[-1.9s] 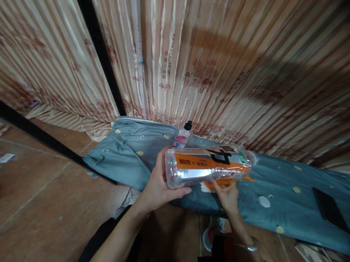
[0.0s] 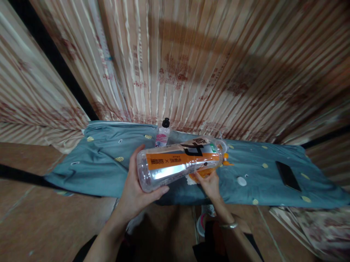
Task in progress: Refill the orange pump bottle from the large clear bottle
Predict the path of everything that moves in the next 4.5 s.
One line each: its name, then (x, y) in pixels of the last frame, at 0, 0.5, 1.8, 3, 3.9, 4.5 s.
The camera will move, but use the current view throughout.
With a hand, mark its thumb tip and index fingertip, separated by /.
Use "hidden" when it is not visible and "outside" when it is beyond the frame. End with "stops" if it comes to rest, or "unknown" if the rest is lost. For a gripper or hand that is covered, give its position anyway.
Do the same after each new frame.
large clear bottle with orange label: (180, 162) (181, 162) (183, 163) (186, 164) (169, 153) (157, 155)
left hand: (170, 184)/(147, 145) (170, 184)/(148, 145) (168, 186)/(149, 156) (171, 190)/(156, 163) (167, 176)/(155, 157) (158, 165)/(156, 158)
right hand: (194, 169)/(202, 165) (194, 169)/(202, 166) (193, 170)/(205, 163) (182, 189)/(189, 172) (159, 167)/(169, 156) (170, 180)/(179, 159)

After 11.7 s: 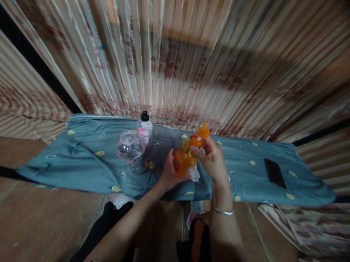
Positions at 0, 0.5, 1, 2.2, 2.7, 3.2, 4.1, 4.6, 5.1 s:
left hand: (191, 177)/(174, 146) (197, 161)/(189, 138) (199, 161)/(193, 139) (199, 163)/(192, 138) (199, 164)/(193, 139) (197, 151)/(194, 139) (194, 150)/(194, 140) (195, 154)/(193, 141) (194, 154)/(192, 141)

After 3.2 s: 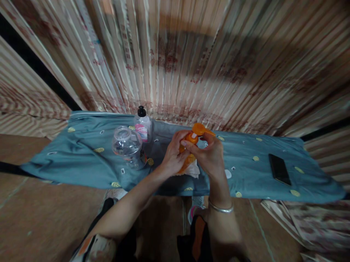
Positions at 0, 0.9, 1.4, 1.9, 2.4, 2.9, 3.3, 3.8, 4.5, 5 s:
orange pump bottle: (187, 152) (188, 152) (188, 152) (187, 152) (188, 152) (187, 152) (185, 151) (185, 151) (184, 151) (181, 145)
orange pump head: (198, 130) (197, 130) (198, 130) (197, 130) (197, 130) (197, 130) (194, 128) (193, 129) (192, 124) (188, 119)
white tissue: (192, 170) (192, 170) (192, 170) (192, 170) (192, 170) (192, 170) (192, 170) (192, 170) (187, 172) (203, 149)
left hand: (194, 147)/(192, 135) (192, 147)/(192, 136) (193, 150)/(191, 137) (193, 150)/(191, 137) (192, 150)/(191, 137) (193, 150)/(192, 138) (191, 149)/(189, 137) (195, 157)/(186, 131) (193, 160)/(181, 133) (191, 155)/(175, 130)
right hand: (183, 138)/(191, 134) (188, 143)/(187, 133) (185, 143)/(192, 127) (184, 142)/(192, 127) (184, 143)/(191, 127) (183, 142)/(190, 129) (183, 140)/(187, 135) (184, 141)/(190, 131) (190, 165)/(189, 154) (205, 144)/(206, 146)

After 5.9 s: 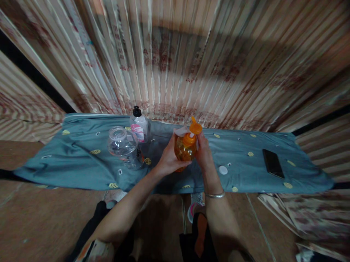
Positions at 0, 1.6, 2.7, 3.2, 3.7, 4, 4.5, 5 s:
orange pump bottle: (185, 150) (185, 143) (192, 152) (178, 140) (175, 136) (176, 140) (184, 147) (178, 142)
orange pump head: (195, 130) (197, 116) (202, 127) (174, 98) (181, 112) (181, 110) (186, 103) (186, 103)
white tissue: (181, 132) (200, 132) (203, 160) (188, 167) (176, 166) (192, 133) (198, 156) (178, 169)
left hand: (193, 163)/(182, 132) (184, 148)/(181, 131) (195, 157)/(185, 130) (183, 141)/(167, 119) (181, 140)/(163, 119) (183, 142)/(165, 122) (190, 152)/(172, 123) (185, 145)/(164, 120)
right hand: (194, 131)/(183, 133) (198, 142)/(197, 129) (202, 137)/(196, 139) (186, 140)/(179, 145) (172, 149)/(171, 154) (191, 141)/(188, 132) (195, 138)/(187, 147) (176, 151)/(172, 150)

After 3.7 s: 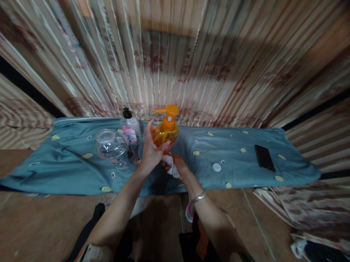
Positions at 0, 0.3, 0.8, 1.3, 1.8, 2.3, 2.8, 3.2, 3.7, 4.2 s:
orange pump bottle: (166, 136) (168, 141) (174, 147) (169, 142) (167, 137) (175, 147) (178, 149) (178, 150) (178, 149) (188, 150)
orange pump head: (171, 112) (171, 110) (174, 103) (175, 104) (173, 113) (181, 117) (185, 121) (185, 123) (185, 121) (204, 125)
white tissue: (171, 166) (183, 133) (190, 155) (172, 169) (167, 167) (177, 165) (186, 162) (194, 160) (194, 165) (199, 163)
left hand: (172, 140)/(153, 120) (174, 142)/(156, 123) (180, 151)/(162, 123) (175, 145)/(154, 121) (174, 143)/(155, 123) (180, 150)/(162, 127) (182, 155)/(167, 130) (182, 156)/(168, 132) (181, 156)/(168, 134) (179, 158)/(170, 139)
right hand: (165, 150)/(165, 155) (182, 141)/(180, 131) (186, 137)/(179, 147) (170, 152)/(166, 150) (168, 152)/(168, 159) unknown

